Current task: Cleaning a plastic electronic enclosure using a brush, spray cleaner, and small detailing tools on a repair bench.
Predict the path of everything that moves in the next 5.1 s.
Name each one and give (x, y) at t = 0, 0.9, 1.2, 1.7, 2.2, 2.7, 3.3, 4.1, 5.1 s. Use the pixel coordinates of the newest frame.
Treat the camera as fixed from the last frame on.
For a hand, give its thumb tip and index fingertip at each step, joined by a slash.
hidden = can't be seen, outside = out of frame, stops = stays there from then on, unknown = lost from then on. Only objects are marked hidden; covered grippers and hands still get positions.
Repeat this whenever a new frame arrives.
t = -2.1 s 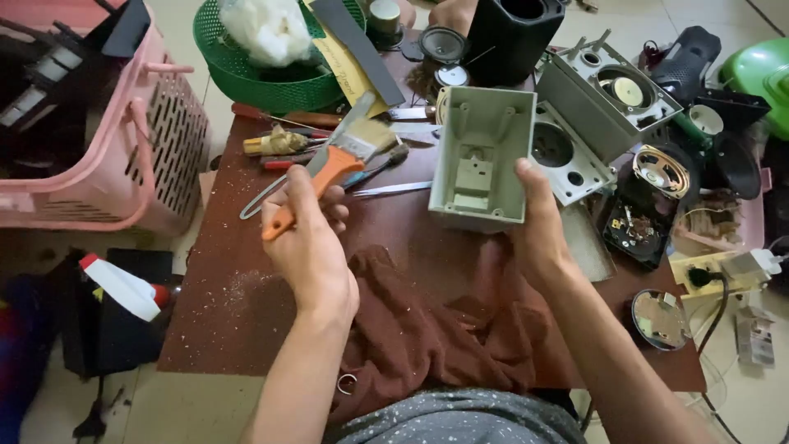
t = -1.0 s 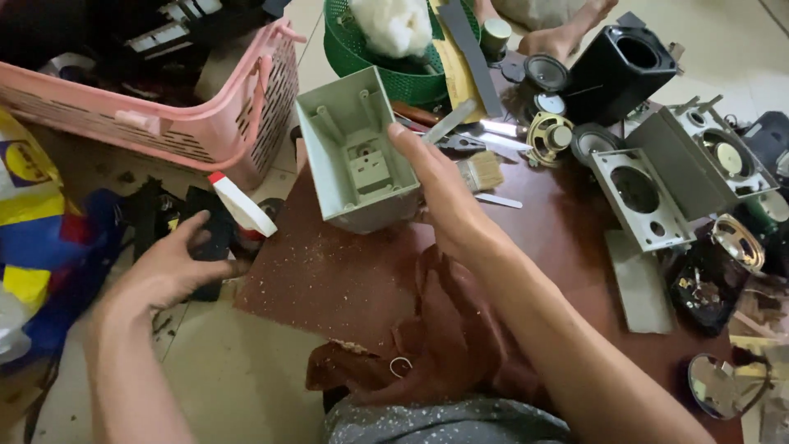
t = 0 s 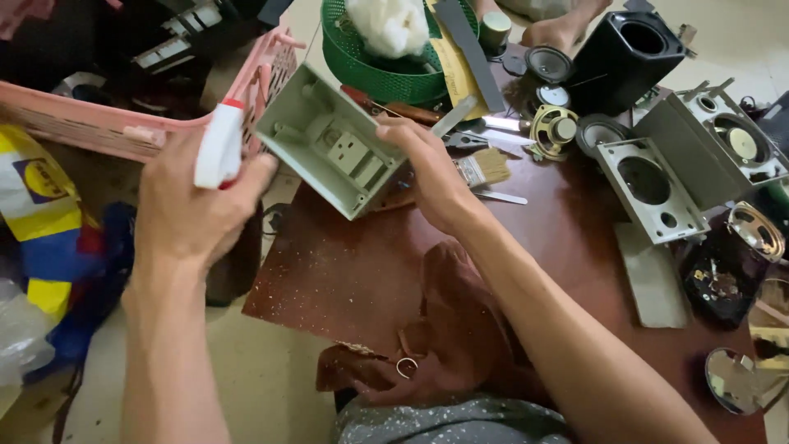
grey open plastic enclosure: (333, 141) (308, 150) (310, 144) (309, 136) (310, 136) (306, 143) (496, 182) (586, 227) (579, 218)
spray bottle with white and red trigger head: (228, 216) (221, 256) (225, 248) (242, 244) (232, 250) (218, 237) (233, 233) (264, 222) (264, 222)
blue toothbrush: (396, 186) (396, 186) (396, 186) (396, 186) (396, 186) (396, 186) (396, 186) (396, 186) (413, 168)
left hand: (258, 165)/(253, 160) (247, 218)/(226, 230) (235, 215)/(234, 209) (273, 219)/(259, 228) (276, 217)/(270, 191) (240, 199)/(221, 210) (260, 205)/(229, 201) (402, 183)/(399, 173) (451, 165)/(451, 168)
right hand: (385, 130)/(367, 124) (357, 122)/(353, 116) (360, 112)/(360, 105) (366, 105)/(360, 117) (368, 107)/(361, 112) (356, 117)/(352, 114) (597, 202)/(553, 192) (668, 259)/(655, 255) (559, 287)/(640, 203)

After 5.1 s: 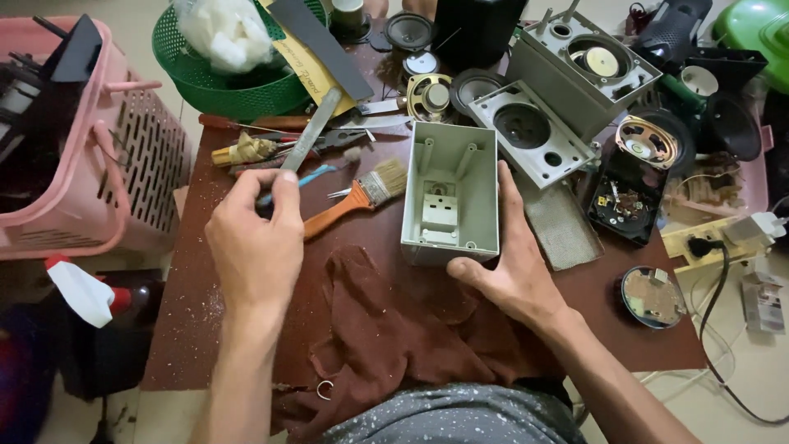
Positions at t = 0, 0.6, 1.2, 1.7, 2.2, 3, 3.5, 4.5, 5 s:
grey open plastic enclosure: (451, 192) (457, 178) (451, 157) (448, 174) (435, 182) stops
blue toothbrush: (306, 179) (378, 211) (419, 218) (394, 203) (414, 227) (406, 229) (404, 220) (376, 220) (364, 218)
left hand: (290, 181)/(297, 183) (404, 231)/(397, 202) (428, 227)/(431, 210) (408, 205)/(399, 197) (432, 243)/(424, 238) (435, 223)/(417, 233) (434, 214)/(419, 224) (393, 217)/(401, 210) (373, 219)/(390, 208)
right hand: (440, 272)/(504, 160) (447, 240)/(506, 175) (417, 226)/(520, 174) (455, 245)/(517, 170) (454, 247)/(500, 173) (458, 252)/(500, 164) (457, 253)/(500, 164) (458, 252)/(500, 162) (453, 255)/(495, 166)

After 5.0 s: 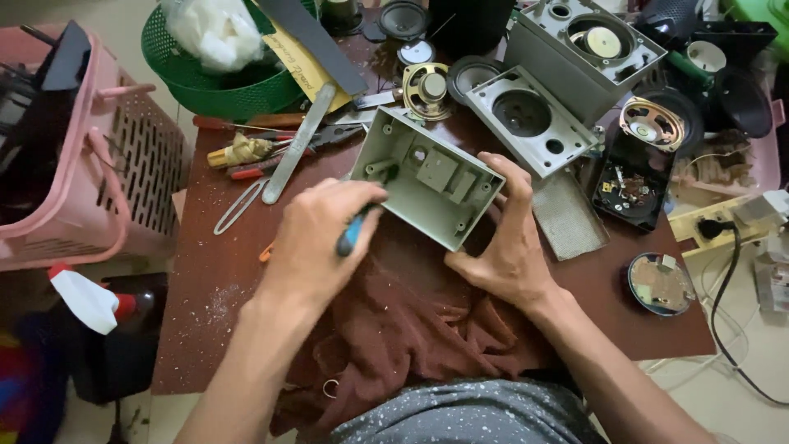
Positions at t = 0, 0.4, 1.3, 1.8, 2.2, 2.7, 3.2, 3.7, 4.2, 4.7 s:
blue toothbrush: (364, 213) (363, 210) (331, 219) (327, 196) (340, 189) (337, 202) (368, 198) (388, 191) (406, 192) (428, 178)
left hand: (371, 215)/(387, 203) (365, 218)/(383, 193) (367, 209)/(375, 193) (355, 196)/(362, 183) (362, 190)/(371, 183) (353, 202)/(368, 199) (384, 187)/(384, 182) (415, 187)/(404, 190) (433, 179)/(424, 183) (463, 176)/(470, 167)
right hand: (454, 248)/(493, 156) (456, 243)/(495, 161) (455, 234)/(501, 153) (455, 241)/(490, 157) (454, 243)/(488, 156) (457, 239)/(486, 150) (460, 229)/(503, 127) (460, 237)/(496, 129) (456, 238)/(488, 138) (456, 235)/(493, 136)

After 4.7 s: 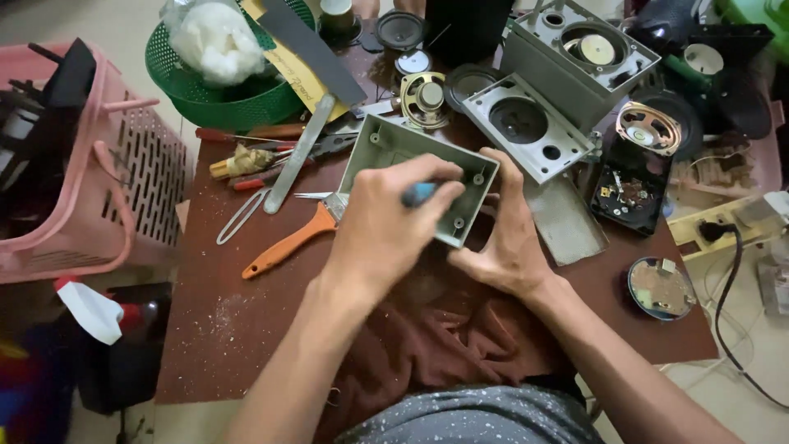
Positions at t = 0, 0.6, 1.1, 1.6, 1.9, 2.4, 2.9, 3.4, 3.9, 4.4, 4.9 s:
grey open plastic enclosure: (420, 179) (425, 179) (438, 160) (445, 154) (446, 146) stops
orange-handled paintbrush: (314, 226) (314, 226) (314, 226) (314, 226) (314, 226) (295, 239) (302, 252) (304, 271) stops
blue toothbrush: (425, 190) (371, 178) (339, 201) (385, 230) (385, 234) (336, 221) (318, 242) (338, 210) stops
metal tweezers: (316, 195) (316, 195) (316, 195) (316, 195) (316, 195) (316, 195) (322, 194) (325, 197) (361, 193) (351, 175) (350, 211)
clear bag of cotton wool: (215, 41) (215, 41) (215, 41) (215, 41) (215, 41) (215, 41) (215, 41) (215, 41) (211, 35) (278, 132) (285, 145)
left hand: (459, 187)/(466, 178) (397, 171)/(396, 168) (366, 178)/(356, 173) (418, 259)/(411, 220) (438, 280)/(419, 220) (362, 231)/(353, 224) (320, 260)/(297, 245) (270, 199)/(279, 201) (218, 77)/(222, 82) (333, 206)/(340, 206) (339, 181)/(355, 208)
right hand: (455, 244)/(489, 147) (461, 244)/(492, 142) (466, 231)/(509, 148) (441, 223)/(524, 158) (464, 209)/(534, 166) (379, 225)/(378, 206) (355, 212)/(367, 206) (345, 210)/(356, 202) (362, 206)/(355, 202) (323, 182)/(337, 206) (348, 218)/(356, 234)

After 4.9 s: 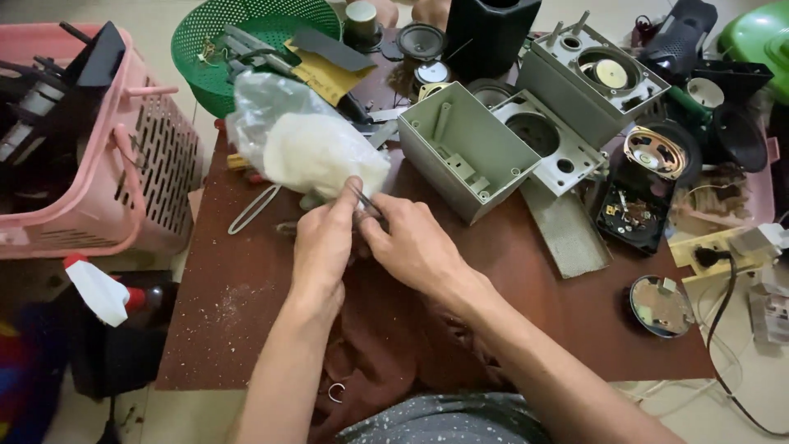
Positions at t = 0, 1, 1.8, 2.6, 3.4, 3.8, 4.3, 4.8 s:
metal tweezers: (371, 207) (390, 211) (404, 209) (421, 204) (398, 241) (419, 235) (398, 232) (398, 248)
clear bag of cotton wool: (308, 139) (280, 131) (294, 111) (184, 38) (240, 49) (249, 30) (246, 50) (246, 50)
small tuft of cotton: hidden hidden hidden (376, 196) (370, 243) (379, 233) (394, 234) (409, 236)
left hand: (359, 177)/(371, 206) (338, 168)/(357, 195) (346, 173)/(364, 201) (229, 95)/(268, 122) (261, 89)/(283, 118) (215, 51)/(282, 79) (417, 224)/(399, 211) (309, 200)/(329, 194)
right hand: (365, 215)/(371, 232) (367, 217)/(355, 220) (376, 211)/(369, 245) (388, 198)/(384, 237) (372, 245)/(355, 244) (376, 232)/(381, 244) (393, 234)/(394, 246) (419, 252)/(416, 254)

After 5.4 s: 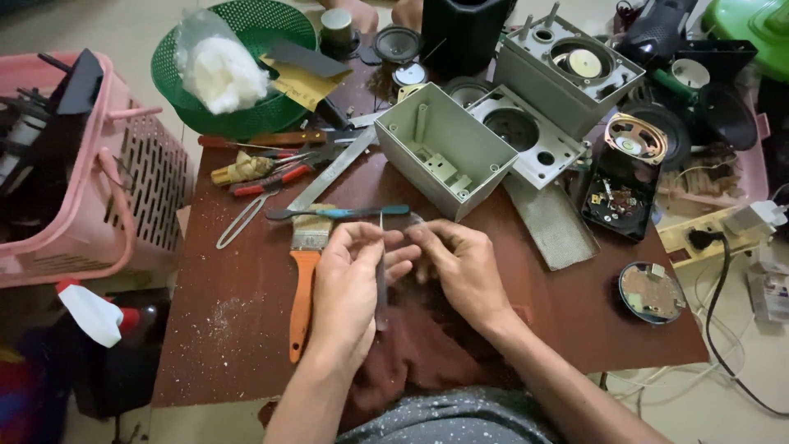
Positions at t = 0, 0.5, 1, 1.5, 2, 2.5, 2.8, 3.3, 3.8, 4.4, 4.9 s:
metal tweezers: (381, 269) (353, 257) (367, 250) (368, 248) stops
left hand: (376, 240)/(379, 231) (369, 229)/(389, 215) (396, 231)/(393, 228) (402, 237)/(397, 226) (400, 232)/(393, 227) (396, 230)/(387, 226) (399, 231)/(393, 226) (401, 232)/(397, 224) (402, 233)/(397, 226) (407, 236)/(402, 226) (407, 236)/(399, 230)
right hand: (416, 232)/(404, 234) (419, 236)/(407, 216) (420, 226)/(413, 231) (425, 232)/(412, 207) (427, 230)/(422, 219) (429, 223)/(424, 219) (428, 222)/(425, 218) (422, 231)/(422, 222) (430, 224)/(427, 227) (427, 227)/(432, 224) (427, 228)/(434, 228)

